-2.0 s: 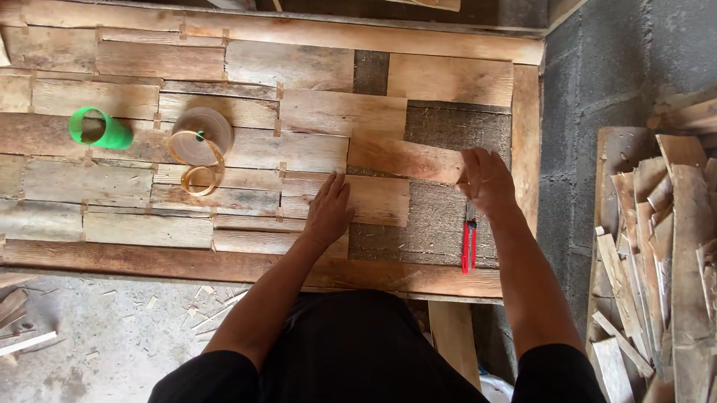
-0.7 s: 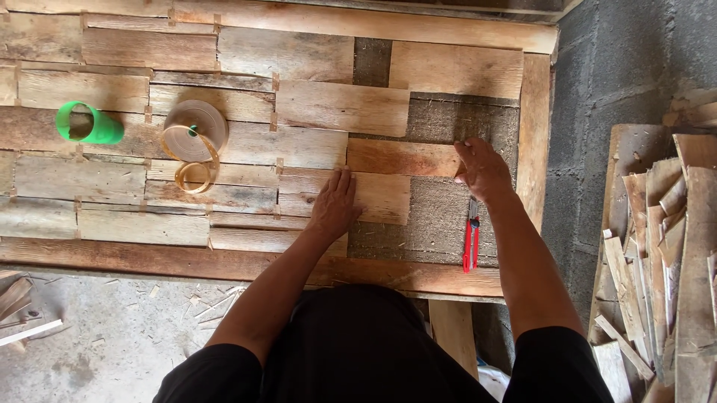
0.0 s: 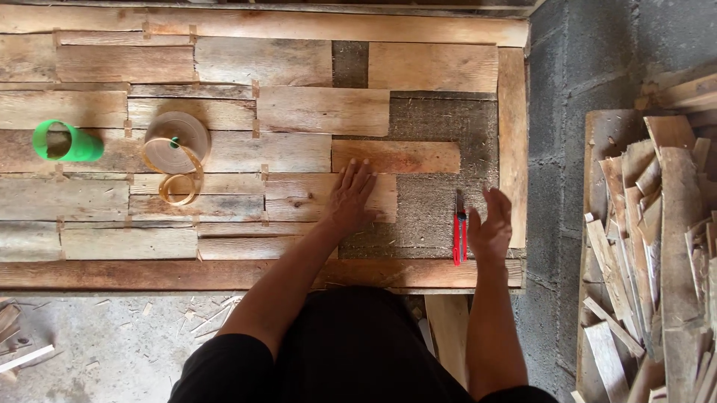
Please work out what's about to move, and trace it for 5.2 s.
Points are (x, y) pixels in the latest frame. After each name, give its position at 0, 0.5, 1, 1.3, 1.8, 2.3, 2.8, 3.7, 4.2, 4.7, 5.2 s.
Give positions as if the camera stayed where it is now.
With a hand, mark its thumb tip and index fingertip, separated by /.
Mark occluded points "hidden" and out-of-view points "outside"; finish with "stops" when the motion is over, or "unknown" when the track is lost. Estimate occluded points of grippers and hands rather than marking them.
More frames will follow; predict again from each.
reddish-brown veneer piece: (395, 157) (395, 157) (395, 157) (402, 158) (403, 159) (470, 122) (409, 156) (401, 157) stops
left hand: (379, 215)/(372, 171) (380, 213)/(372, 168) (341, 202)/(336, 173) (331, 200)/(327, 174) (333, 199)/(327, 173) (344, 207)/(327, 172) (343, 205)/(332, 168) (343, 206)/(335, 168) (343, 206)/(335, 168) (342, 207)/(334, 170) (340, 181)/(320, 142)
right hand: (471, 207)/(486, 188) (470, 257)/(480, 244) (424, 192)/(424, 178) (384, 159)/(378, 144) (384, 155)/(375, 139) (472, 138)/(477, 138) (424, 166)/(426, 166) (417, 167)/(419, 174) (389, 173)/(396, 166) (355, 189)/(376, 156) (356, 188)/(377, 157)

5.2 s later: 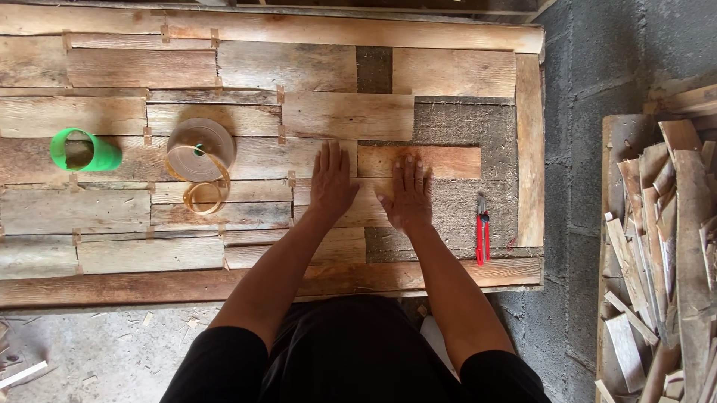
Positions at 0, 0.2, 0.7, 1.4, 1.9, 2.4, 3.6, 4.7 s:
red utility knife: (483, 231) (483, 231) (483, 231) (480, 227) (387, 160) (309, 130) (317, 128) (334, 129)
left hand: (361, 186)/(343, 147) (357, 178)/(336, 135) (358, 176)/(336, 134) (312, 153)/(286, 129) (309, 157)/(285, 133) stops
right hand: (379, 193)/(398, 161) (378, 193)/(399, 163) (387, 197)/(408, 164) (476, 239)/(496, 233) (401, 176)/(402, 166) (348, 141)/(333, 133) (354, 141)/(334, 133) (367, 138)/(352, 134)

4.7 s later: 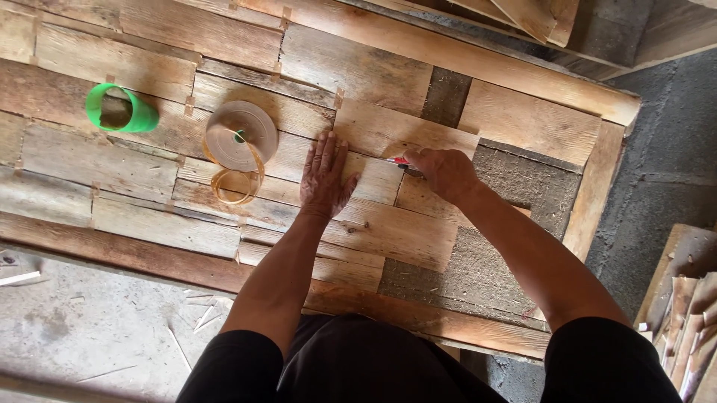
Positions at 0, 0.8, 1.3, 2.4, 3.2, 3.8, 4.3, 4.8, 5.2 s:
red utility knife: (402, 161) (426, 170) (438, 175) (496, 192) (432, 167) (441, 178) (487, 193) (502, 198) (487, 195)
right hand: (427, 167)/(412, 157) (453, 175)/(430, 160) (462, 186)/(444, 167) (518, 204)/(496, 188) (449, 174)/(435, 161) (455, 186)/(446, 171) (491, 195)/(487, 199) (508, 204)/(507, 200) (479, 192)/(475, 190)

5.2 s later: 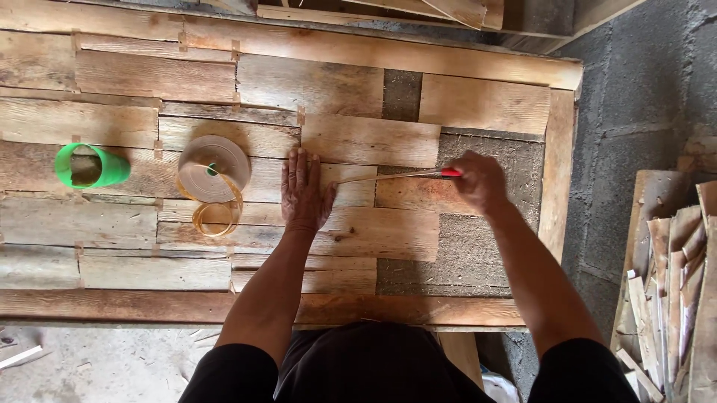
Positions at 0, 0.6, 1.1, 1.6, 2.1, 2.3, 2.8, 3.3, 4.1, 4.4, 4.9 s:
red utility knife: (451, 172) (411, 174) (474, 154) (451, 134) (419, 137) (418, 138) (416, 136) (450, 174) (486, 301) (483, 317) (441, 313)
thin veneer sliver: (389, 177) (394, 154) (473, 135) (435, 124) (393, 99) (391, 96) (394, 97) (485, 175) (622, 388) (599, 390) hidden
left hand: (333, 180)/(313, 153) (332, 180)/(312, 154) (332, 179)/(311, 152) (331, 178)/(309, 150) (330, 177)/(309, 149) (329, 176)/(309, 148) (329, 174)/(308, 146) (329, 171)/(309, 142) (326, 158)/(300, 126) (333, 165)/(301, 130) (363, 252)/(353, 222)
right hand: (449, 172)/(444, 172) (419, 169)/(415, 167) (459, 153)/(453, 154) (436, 136)/(451, 124) (415, 141)/(429, 117) (416, 142)/(430, 117) (417, 144)/(428, 115) (442, 176)/(451, 165) (476, 300)/(484, 299) (475, 313)/(480, 313) (433, 297)/(431, 301)

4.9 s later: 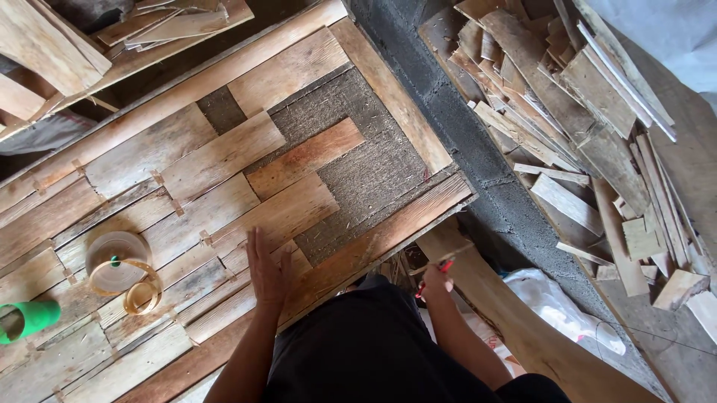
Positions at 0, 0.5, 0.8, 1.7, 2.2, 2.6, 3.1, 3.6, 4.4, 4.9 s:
red utility knife: (444, 269) (466, 234) (622, 158) (643, 99) (646, 97) (528, 137) (385, 216) (383, 247) (475, 236) (691, 237)
tan wood strip: hidden hidden hidden (616, 60) (629, 76) (503, 112) (355, 215) (362, 230) (430, 201) hidden
left hand: (287, 246)/(258, 227) (298, 268)/(274, 248) (301, 272)/(278, 252) (306, 271)/(285, 249) (304, 268)/(284, 247) (316, 254)/(300, 234) (328, 203)/(329, 199) (332, 218)/(331, 218) (317, 235)/(312, 224) (307, 247)/(304, 240)
right hand: (427, 259)/(429, 264) (456, 227)/(459, 236) (634, 155)/(624, 150) (633, 110)/(641, 91) (650, 101)/(648, 99) (527, 130)/(518, 125) (371, 224)/(379, 225) (384, 247)/(380, 231) (483, 235)/(478, 229) (687, 242)/(687, 240)

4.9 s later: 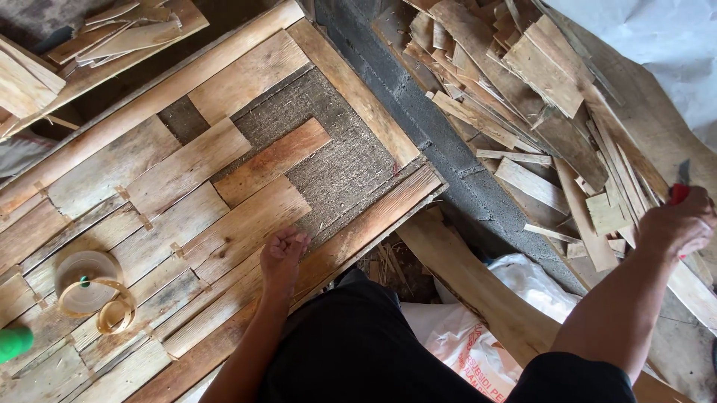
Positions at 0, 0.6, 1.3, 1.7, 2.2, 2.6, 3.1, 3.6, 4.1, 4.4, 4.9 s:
red utility knife: (679, 194) (624, 117) (630, 143) (522, 164) (418, 167) (379, 139) (366, 115) (359, 112) stops
long pale narrow wood strip: hidden hidden (620, 131) (430, 133) (342, 193) (312, 170) (302, 147) stops
left hand: (299, 236)/(296, 230) (295, 236)/(292, 231) (303, 233)/(298, 229) (317, 205)/(312, 197) (279, 211)/(283, 215) (259, 202)/(265, 203) (290, 198)/(274, 185) (294, 188)/(270, 176) stops
right hand: (676, 200)/(676, 197) (620, 126)/(620, 116) (643, 134)/(627, 134) (503, 160)/(499, 156) (404, 171)/(400, 170) (360, 135)/(364, 135) (351, 113)/(356, 111) (345, 113)/(350, 113) (352, 113)/(358, 112) (353, 113)/(359, 115) (350, 114)/(353, 115)

